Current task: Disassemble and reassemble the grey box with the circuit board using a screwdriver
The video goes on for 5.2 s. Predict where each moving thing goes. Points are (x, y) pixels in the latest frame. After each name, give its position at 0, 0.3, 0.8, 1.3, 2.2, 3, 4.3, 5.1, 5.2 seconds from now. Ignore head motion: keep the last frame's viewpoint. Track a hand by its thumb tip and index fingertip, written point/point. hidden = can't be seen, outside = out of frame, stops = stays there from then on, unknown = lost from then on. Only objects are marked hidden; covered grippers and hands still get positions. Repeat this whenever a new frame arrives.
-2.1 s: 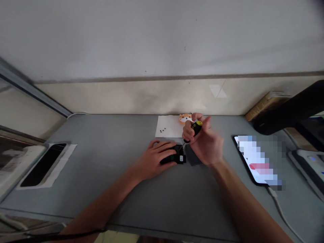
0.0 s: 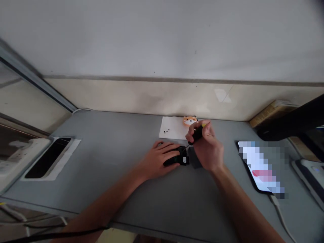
right hand: (206, 121)/(202, 131) (210, 118)/(199, 128) (212, 117)/(200, 130) (211, 119)/(201, 133) (211, 118)/(199, 131) (211, 120)/(198, 131) (210, 119)/(197, 130) (208, 122)/(194, 132) (207, 125)/(198, 131)

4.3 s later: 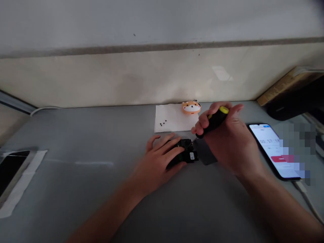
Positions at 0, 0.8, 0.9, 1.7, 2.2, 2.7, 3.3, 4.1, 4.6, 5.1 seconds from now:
black and yellow screwdriver: (212, 123) (216, 127) (221, 126) (230, 129) (225, 127) (221, 127) (221, 130) (223, 130) (226, 132) (224, 131)
black phone with dark screen: (10, 172) (10, 172) (10, 172) (10, 172) (10, 172) (10, 172) (10, 172) (10, 172) (10, 172) outside
left hand: (185, 161)/(184, 154) (184, 162)/(184, 152) (184, 161)/(185, 152) (185, 162)/(185, 153) (184, 162)/(185, 153) (184, 162)/(185, 151) (183, 163)/(185, 149) (184, 163)/(185, 149) (76, 142)/(80, 129) (19, 176)/(10, 170)
right hand: (237, 97)/(214, 116) (241, 101)/(211, 121) (245, 105)/(218, 118) (236, 111)/(228, 120) (246, 97)/(225, 112) (247, 98)/(221, 121) (245, 106)/(219, 130) (245, 104)/(220, 130) (246, 104)/(222, 132) (245, 100)/(224, 128)

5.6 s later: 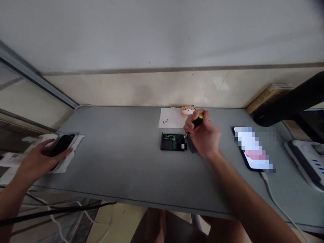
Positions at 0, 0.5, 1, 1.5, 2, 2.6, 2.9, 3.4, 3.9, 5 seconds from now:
left hand: (72, 146)/(63, 140) (72, 146)/(61, 138) (90, 138)/(88, 129) (161, 144)/(166, 136) (176, 148)/(180, 135) (176, 148)/(178, 143) stops
right hand: (206, 105)/(197, 121) (207, 105)/(197, 121) (207, 106)/(197, 123) (206, 109)/(195, 124) (203, 110)/(192, 124) (202, 111)/(191, 125) (200, 109)/(196, 120) (207, 107)/(195, 119) (210, 104)/(197, 117) (209, 106)/(202, 117)

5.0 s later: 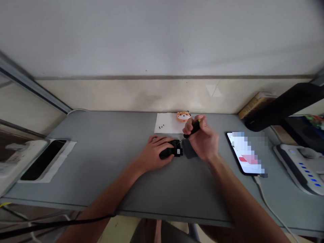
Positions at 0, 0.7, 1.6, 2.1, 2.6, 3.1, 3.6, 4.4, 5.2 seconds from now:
black and yellow screwdriver: (193, 129) (189, 127) (191, 124) (189, 126) (187, 128) (191, 128) (191, 126) (190, 126) (187, 126)
right hand: (203, 113)/(197, 123) (200, 112)/(195, 123) (203, 111)/(193, 121) (199, 112)/(189, 122) (196, 116)/(188, 122) (198, 114)/(194, 123) (198, 114)/(193, 122) (199, 112)/(192, 120) (196, 114)/(190, 122)

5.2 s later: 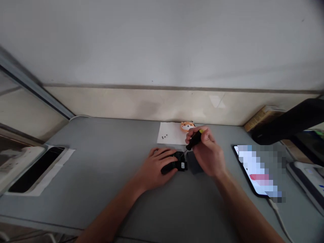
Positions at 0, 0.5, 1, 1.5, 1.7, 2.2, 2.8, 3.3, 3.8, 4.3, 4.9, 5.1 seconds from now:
right hand: (204, 127)/(198, 135) (204, 128)/(198, 135) (203, 129)/(197, 136) (208, 128)/(199, 136) (209, 128)/(200, 136) (208, 129)/(199, 137) (207, 129)/(199, 138) (205, 130)/(197, 140) stops

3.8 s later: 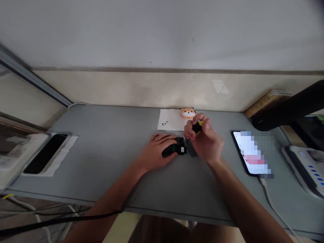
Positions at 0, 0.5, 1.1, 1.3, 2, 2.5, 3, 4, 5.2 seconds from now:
black and yellow screwdriver: (195, 129) (197, 130) (197, 127) (197, 127) (199, 128) (191, 134) (199, 131) (217, 121) (222, 121)
tiny black screw: hidden hidden hidden hidden hidden hidden (169, 145) hidden (179, 123)
left hand: (175, 152)/(177, 144) (175, 152)/(178, 145) (175, 152)/(178, 146) (176, 152)/(178, 146) (168, 142)/(167, 144) (165, 141)/(165, 143) (167, 144)/(168, 144) (180, 122)/(179, 125) (181, 157)/(188, 141)
right hand: (207, 115)/(198, 126) (207, 115)/(198, 127) (209, 115)/(199, 126) (207, 115)/(198, 126) (208, 113)/(203, 125) (192, 124)/(192, 132) (206, 117)/(204, 127) (231, 110)/(228, 117) (230, 113)/(227, 120)

